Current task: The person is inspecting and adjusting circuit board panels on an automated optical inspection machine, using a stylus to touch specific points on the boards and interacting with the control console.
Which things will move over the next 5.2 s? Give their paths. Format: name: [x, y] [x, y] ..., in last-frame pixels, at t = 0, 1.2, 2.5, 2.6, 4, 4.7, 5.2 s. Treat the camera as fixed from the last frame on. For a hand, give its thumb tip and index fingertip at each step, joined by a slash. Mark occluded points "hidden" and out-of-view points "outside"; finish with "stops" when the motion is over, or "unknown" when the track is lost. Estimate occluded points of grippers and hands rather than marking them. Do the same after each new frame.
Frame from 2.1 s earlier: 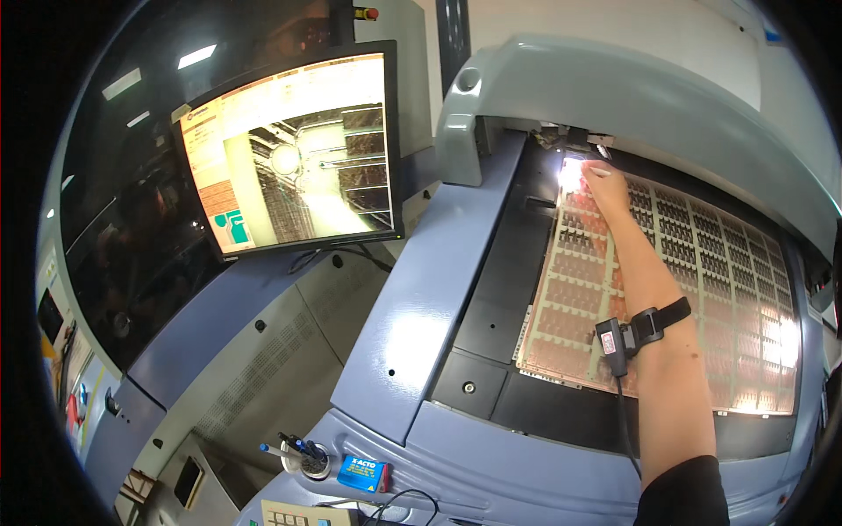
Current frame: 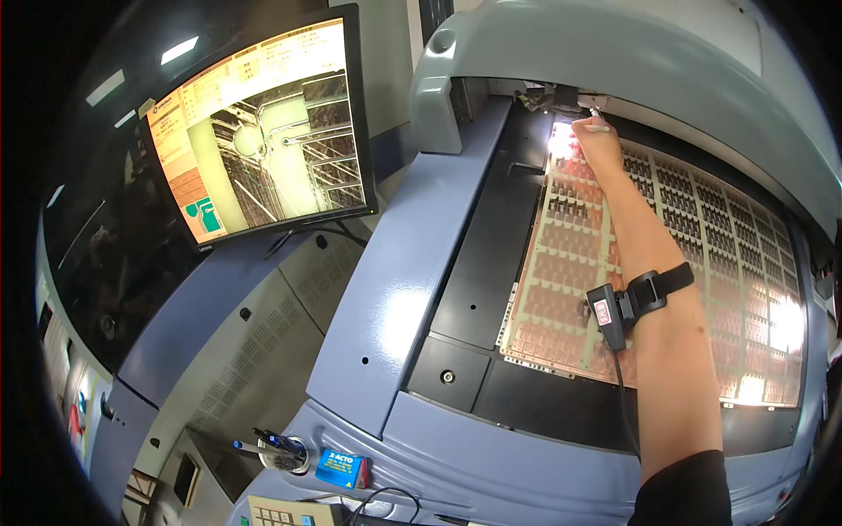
white pen-shaped stylus knife: [593, 129] [595, 130] [591, 129] [592, 128] [706, 412] outside outside
left hand: outside outside outside outside outside outside/[259, 510] outside/[260, 513]
right hand: [568, 124]/[571, 128] [567, 126]/[573, 132] [565, 124]/[568, 129] [566, 125]/[569, 130] [721, 393]/[698, 370] outside outside

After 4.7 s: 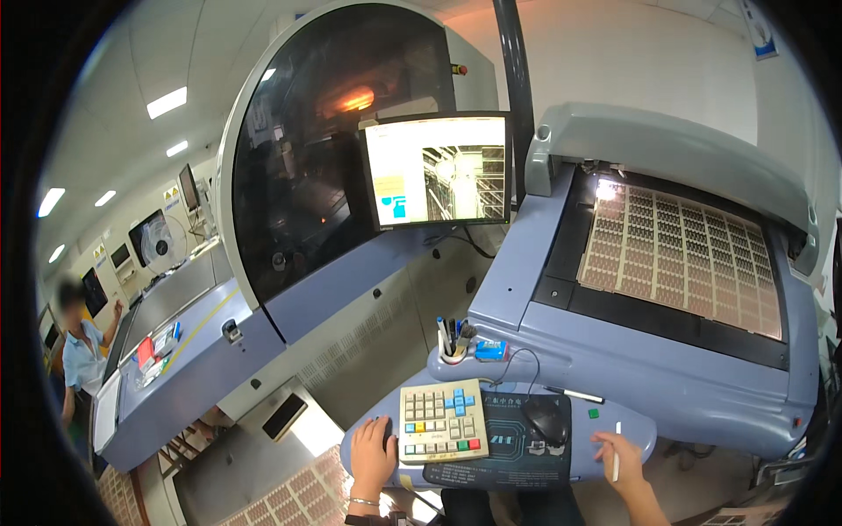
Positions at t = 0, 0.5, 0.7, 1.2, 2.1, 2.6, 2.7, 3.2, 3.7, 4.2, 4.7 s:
white pen-shaped stylus knife: [617, 451] [600, 456] [598, 456] stops
right hand: [605, 443]/[599, 435] [592, 447]/[584, 441] [586, 453]/[582, 441] [586, 454]/[583, 441] [586, 453]/[580, 444] stops

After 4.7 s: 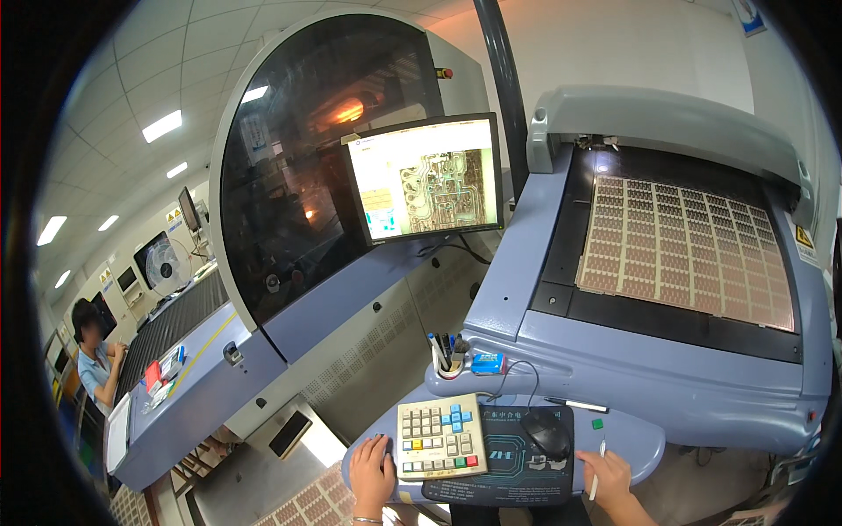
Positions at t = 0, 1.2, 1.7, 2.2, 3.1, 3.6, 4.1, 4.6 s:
white pen-shaped stylus knife: [597, 469] [709, 307] [688, 293] [675, 312] [812, 238] [784, 280] [758, 308] [767, 303]
copper circuit board panel: [687, 246] [687, 246] [684, 245] [688, 245] [745, 123] [759, 186] [695, 230] [688, 245]
left hand: [388, 457]/[385, 440] outside/[385, 523] [512, 483]/[532, 457] [580, 383]/[587, 375] [697, 308]/[702, 278] [687, 306]/[697, 258] [648, 304]/[648, 276] [635, 314]/[635, 285]
right hand: [588, 464]/[581, 456] [697, 306]/[699, 285] [676, 311]/[677, 283] [677, 312]/[668, 292] [806, 203]/[802, 188] [816, 276]/[817, 270] [747, 300]/[739, 310] [759, 303]/[762, 288]

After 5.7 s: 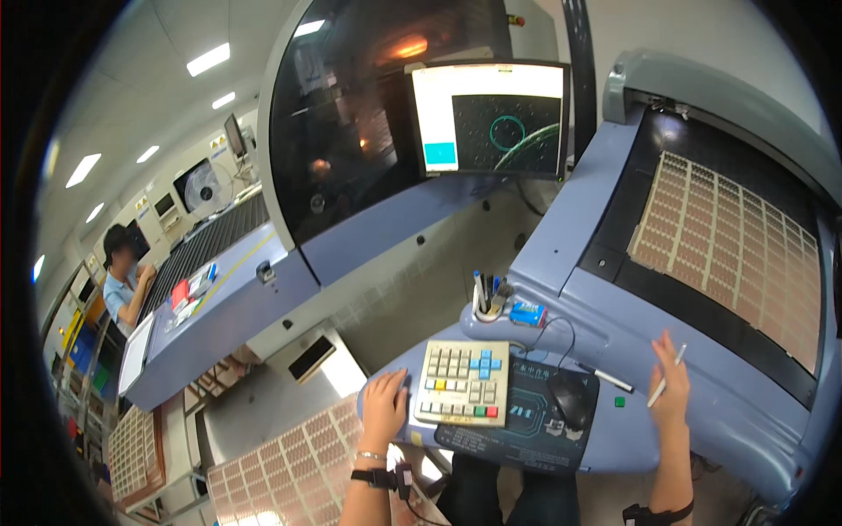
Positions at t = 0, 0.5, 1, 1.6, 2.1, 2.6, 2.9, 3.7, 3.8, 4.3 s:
white pen-shaped stylus knife: [667, 375] [620, 355] [621, 364] [618, 366] [617, 367] [613, 366] [613, 367] [608, 367] [605, 368] [598, 371]
right hand: [660, 367]/[658, 344] [611, 347]/[605, 330] [612, 358]/[607, 340] [608, 360]/[603, 342] [608, 359]/[601, 342] [605, 359]/[597, 343] [605, 360]/[597, 344] [599, 361]/[589, 347] [595, 363]/[585, 348] [585, 367]/[577, 354]

